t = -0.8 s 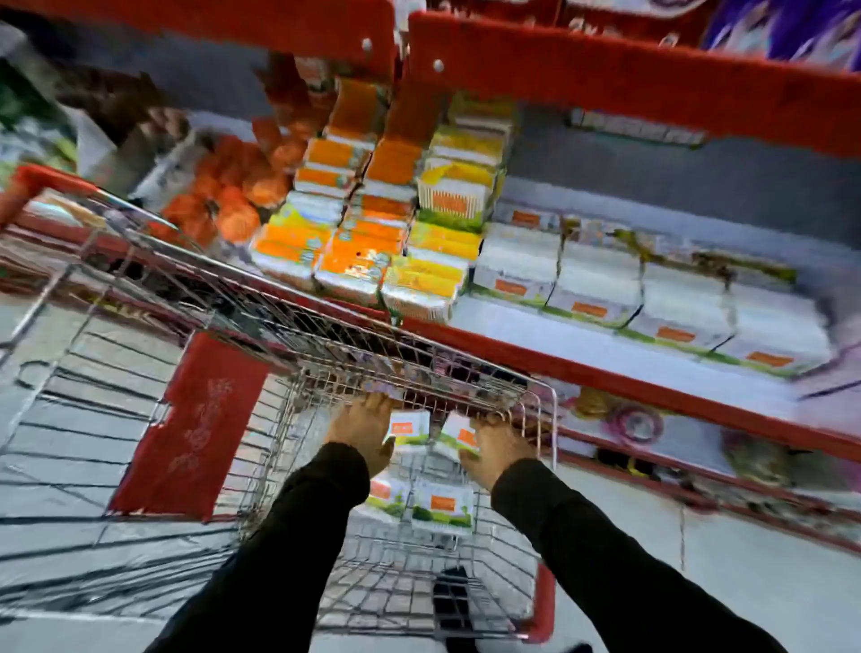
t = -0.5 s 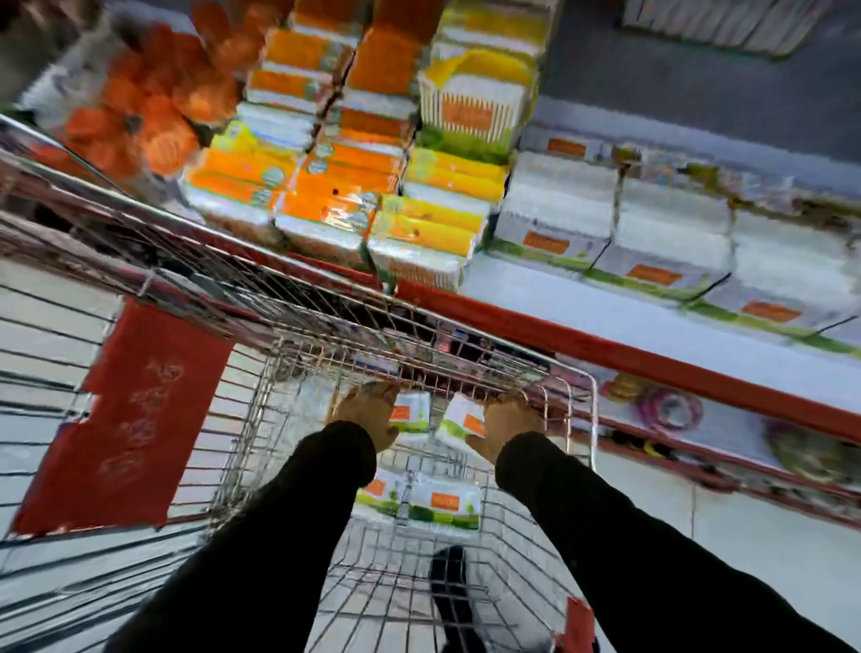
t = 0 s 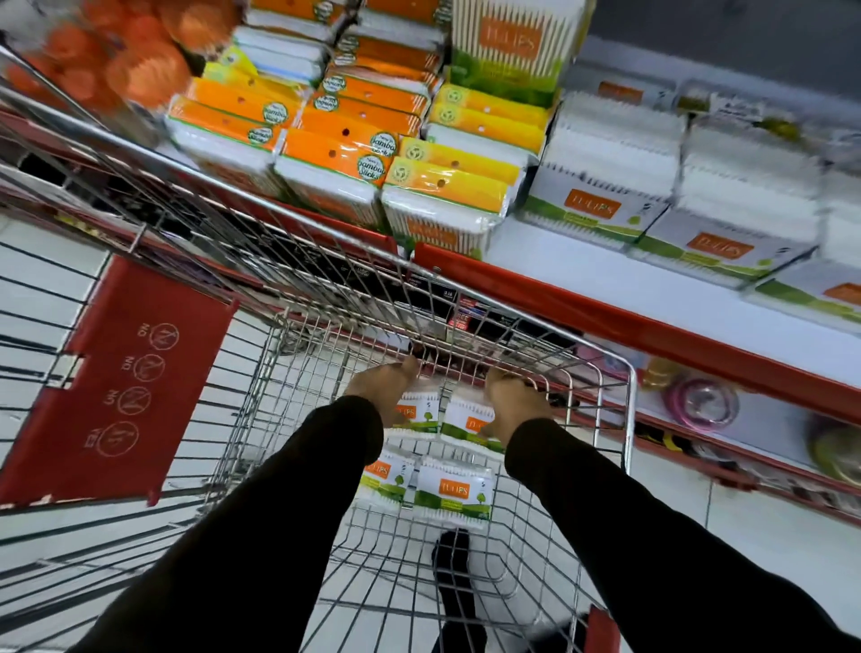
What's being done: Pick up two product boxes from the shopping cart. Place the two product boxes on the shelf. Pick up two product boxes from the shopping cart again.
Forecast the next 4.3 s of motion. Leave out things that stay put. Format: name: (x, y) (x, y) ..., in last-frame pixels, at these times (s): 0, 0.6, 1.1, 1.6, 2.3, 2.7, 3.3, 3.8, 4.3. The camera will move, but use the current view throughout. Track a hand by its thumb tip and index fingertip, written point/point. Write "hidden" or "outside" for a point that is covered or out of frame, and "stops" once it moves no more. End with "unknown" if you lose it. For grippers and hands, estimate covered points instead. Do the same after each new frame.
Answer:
white and green cotton swab box: (416, 411) (435, 385) (636, 227) (615, 258) (587, 249) stops
white and green cotton swab box: (472, 420) (553, 424) (752, 265) (706, 273) (731, 283) stops
white and green cotton swab box: (385, 477) (385, 477) (385, 477) (385, 477) (389, 476) (380, 489) (531, 482) outside outside
white and green cotton swab box: (455, 490) (455, 490) (455, 490) (455, 490) (440, 485) (447, 494) (719, 532) outside outside
left hand: (405, 416)/(406, 366) (406, 403)/(424, 340) (590, 219)/(645, 161) (586, 264)/(642, 189) (372, 493)/(385, 437) (369, 494)/(371, 451) (538, 513)/(557, 421) outside outside
right hand: (487, 434)/(494, 387) (595, 458)/(582, 397) (832, 306)/(831, 222) (761, 312)/(757, 227) (455, 515)/(464, 466) (469, 507)/(472, 461) (792, 582)/(773, 495) outside outside

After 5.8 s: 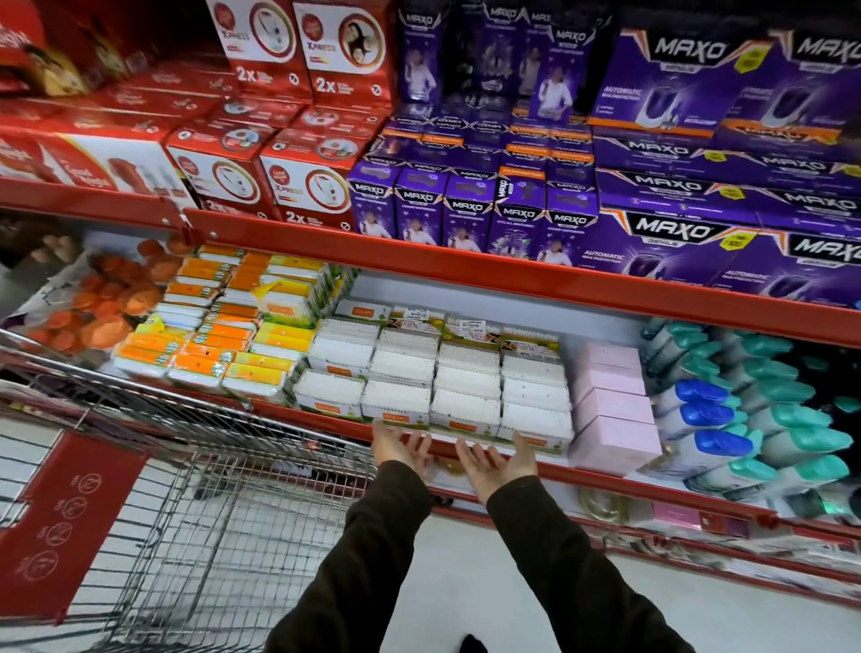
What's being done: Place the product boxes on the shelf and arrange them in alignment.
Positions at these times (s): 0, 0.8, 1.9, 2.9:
white and green cotton swab box: (330, 394) (331, 393) (326, 379) (331, 377)
white and green cotton swab box: (396, 403) (396, 403) (390, 391) (380, 388)
left hand: (383, 419)/(394, 428) (316, 398)/(336, 414) (323, 369)/(324, 375) (446, 382)/(439, 342)
right hand: (508, 428)/(483, 444) (451, 410)/(417, 428) (391, 387)/(387, 393) (478, 382)/(501, 356)

